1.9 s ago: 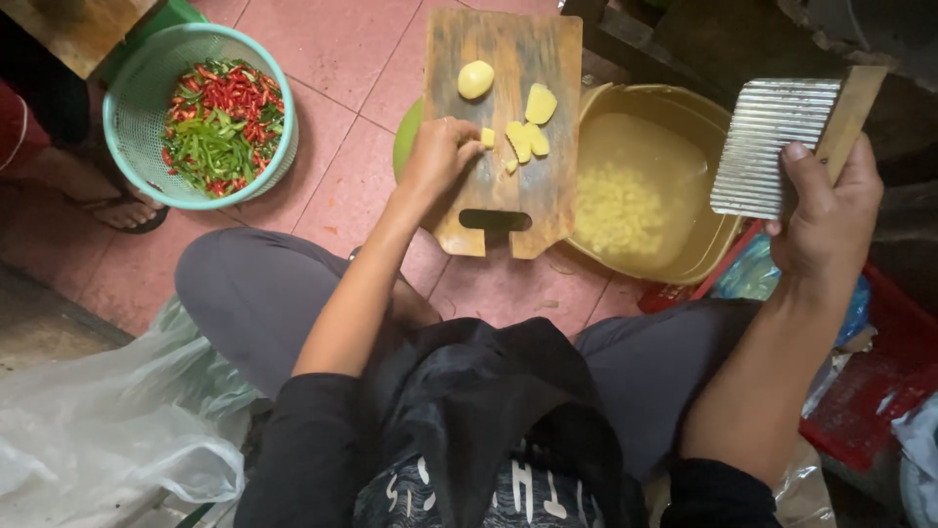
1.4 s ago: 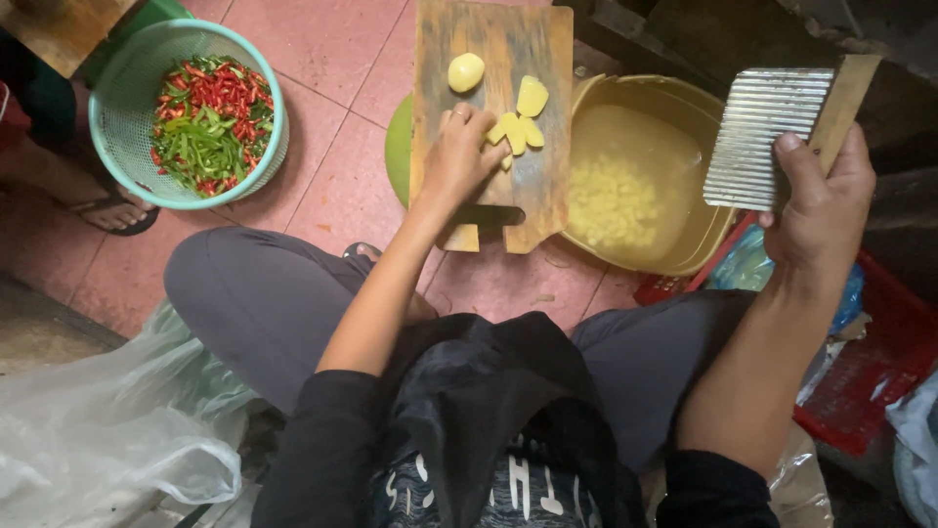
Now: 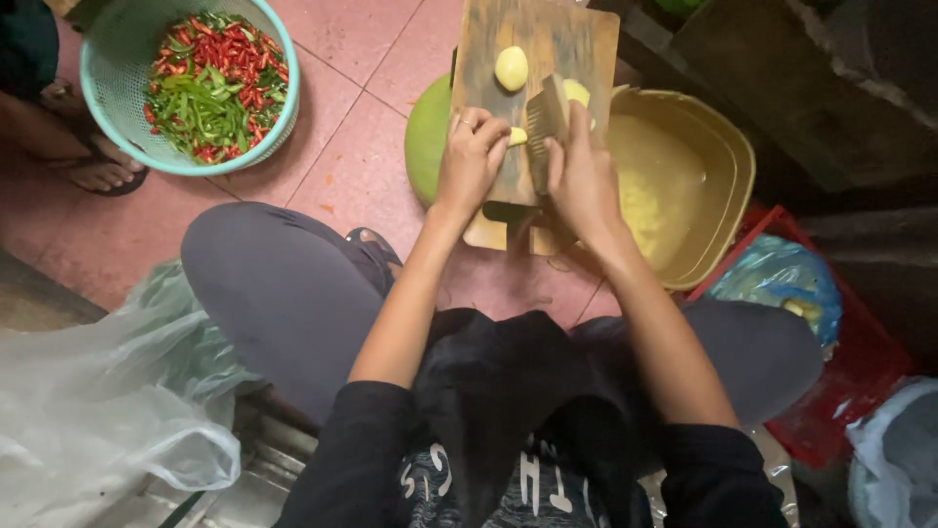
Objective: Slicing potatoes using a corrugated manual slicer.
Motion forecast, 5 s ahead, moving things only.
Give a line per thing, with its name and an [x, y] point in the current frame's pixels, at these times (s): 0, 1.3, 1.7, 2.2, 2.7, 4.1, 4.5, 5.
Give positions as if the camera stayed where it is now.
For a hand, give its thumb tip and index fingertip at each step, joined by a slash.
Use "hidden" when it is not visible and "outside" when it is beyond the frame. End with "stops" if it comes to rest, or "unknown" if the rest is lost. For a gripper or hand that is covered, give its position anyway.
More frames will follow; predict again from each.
corrugated slicer with wooden handle: [545, 129] [609, 134] [740, 147] [542, 137] [539, 147] [633, 183] [545, 129] [554, 141]
thick potato slice: [576, 92] [576, 92] [576, 92] [576, 92] [576, 92] hidden [506, 142] [525, 163]
bunch of cut potato pieces: [517, 136] [581, 143] stops
left hand: [505, 139]/[503, 130] [523, 142]/[524, 130] [595, 122]/[599, 111] [492, 131]/[482, 119] [513, 157]/[515, 147] [571, 100]/[580, 75] [509, 149]/[506, 128] [519, 174]/[519, 154]
right hand: [551, 141]/[574, 101] [616, 135]/[631, 117] [739, 149]/[749, 135] [544, 148]/[563, 118] [544, 160]/[565, 129] [642, 184]/[658, 162] [545, 141]/[562, 116] [562, 149]/[581, 116]

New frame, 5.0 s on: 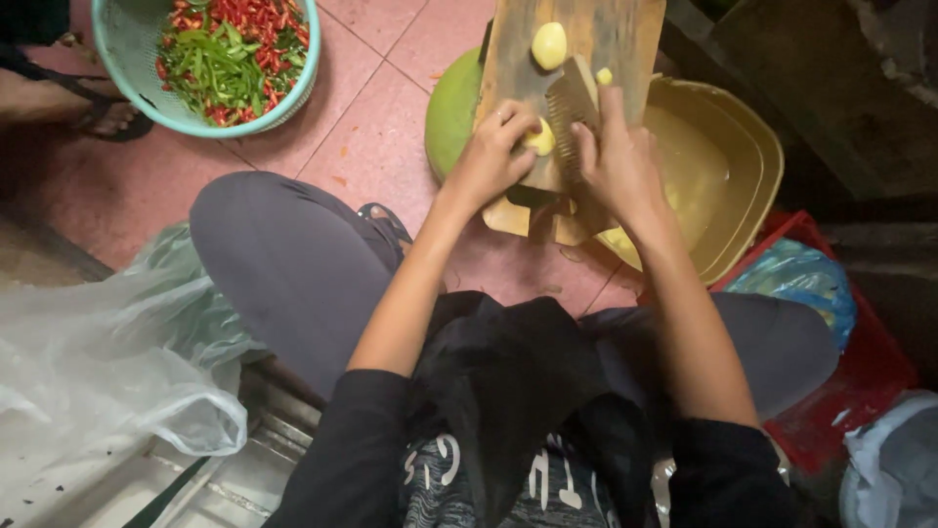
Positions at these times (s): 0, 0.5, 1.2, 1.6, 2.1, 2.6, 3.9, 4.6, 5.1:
corrugated slicer with wooden handle: [572, 114] [548, 107] [631, 117] [589, 150] [587, 147] [590, 128] [560, 120] [726, 99] [922, 185]
bunch of cut potato pieces: [617, 117] [617, 117] [617, 117] [617, 117] [617, 117] [617, 117] [617, 117] [647, 127] [693, 93]
left hand: [532, 150]/[533, 128] [528, 151]/[534, 129] [521, 152]/[530, 118] [529, 164]/[529, 124] [542, 164]/[544, 120] [549, 159]/[541, 116] [532, 146]/[538, 126] [586, 165]/[573, 79] [620, 119]/[602, 64]
right hand: [579, 124]/[602, 88] [555, 134]/[571, 106] [635, 121]/[656, 100] [594, 157]/[617, 132] [590, 157]/[612, 133] [593, 140]/[615, 108] [563, 134]/[584, 106] [733, 102]/[749, 88] [924, 191]/[937, 177]

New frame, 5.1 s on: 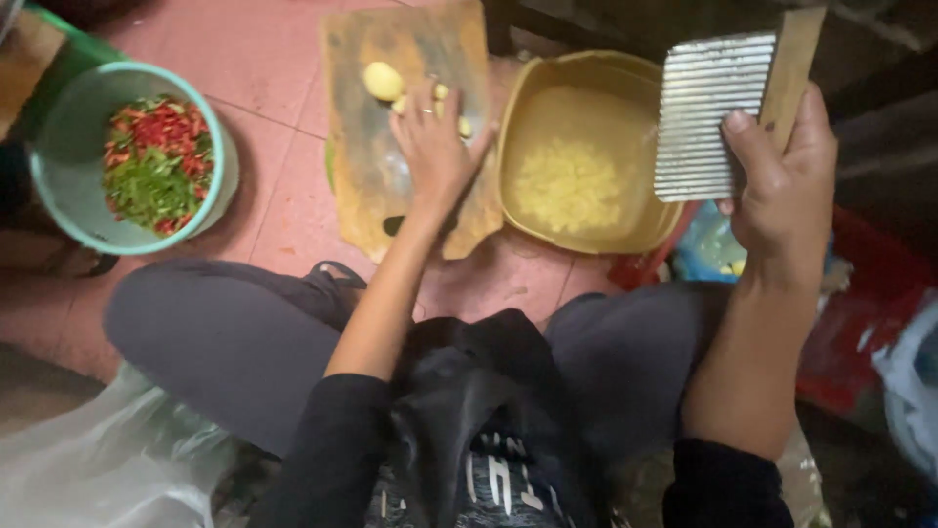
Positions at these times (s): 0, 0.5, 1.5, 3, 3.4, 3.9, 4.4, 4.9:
corrugated slicer with wooden handle: [733, 110] [791, 160] [503, 99] [482, 106] [483, 107] [521, 97] [593, 141] [666, 89]
bunch of cut potato pieces: [440, 109] [447, 125] [434, 136] [455, 134] [457, 132] [502, 115] [516, 160] [529, 202]
left hand: [491, 129]/[453, 88] [461, 140]/[407, 86] [413, 101]/[414, 73] [433, 84]/[439, 71] [414, 64]/[453, 78] [460, 38]/[500, 48] [628, 67]/[629, 64] [383, 49]/[376, 21]
right hand: [734, 116]/[744, 98] [792, 162]/[807, 140] [505, 96]/[510, 83] [477, 114]/[484, 97] [475, 115]/[481, 90] [510, 106]/[509, 77] [637, 126]/[624, 125] [656, 99]/[667, 94]

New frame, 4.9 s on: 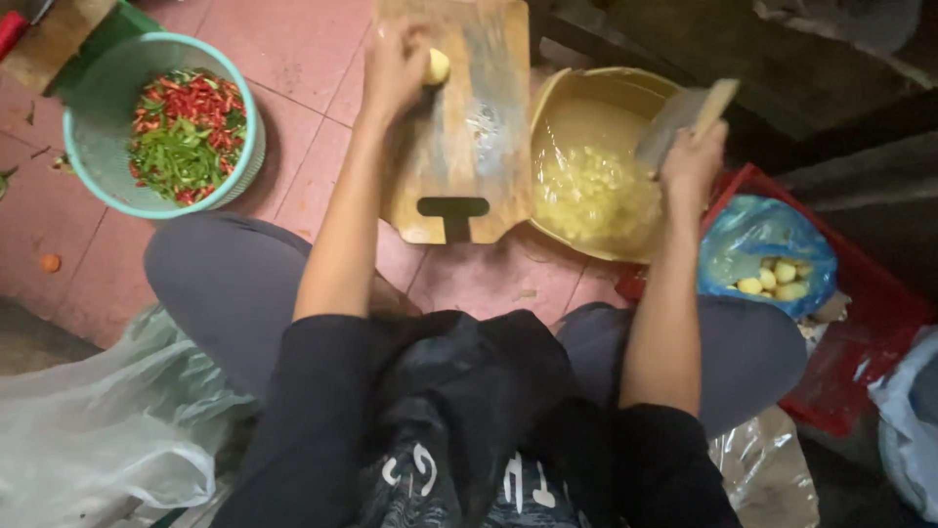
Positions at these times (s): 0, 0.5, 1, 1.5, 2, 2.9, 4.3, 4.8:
corrugated slicer with wooden handle: [686, 126] [559, 120] [508, 118] [479, 111] [462, 105] [475, 147] [463, 119] [540, 91]
whole peeled potato: [434, 66] [413, 108] [398, 150] [378, 139] [401, 111] hidden hidden [398, 188]
left hand: [428, 47]/[426, 20] [470, 121]/[455, 90] [477, 171]/[465, 133] [467, 162]/[461, 146] [463, 157]/[461, 152] [415, 78]/[408, 44] [465, 166]/[464, 157] [457, 182]/[475, 150]
right hand: [675, 134]/[686, 131] [568, 125]/[573, 112] [514, 119]/[526, 101] [485, 127]/[499, 105] [474, 130]/[481, 104] [499, 142]/[498, 121] [474, 139]/[480, 120] [536, 101]/[550, 81]

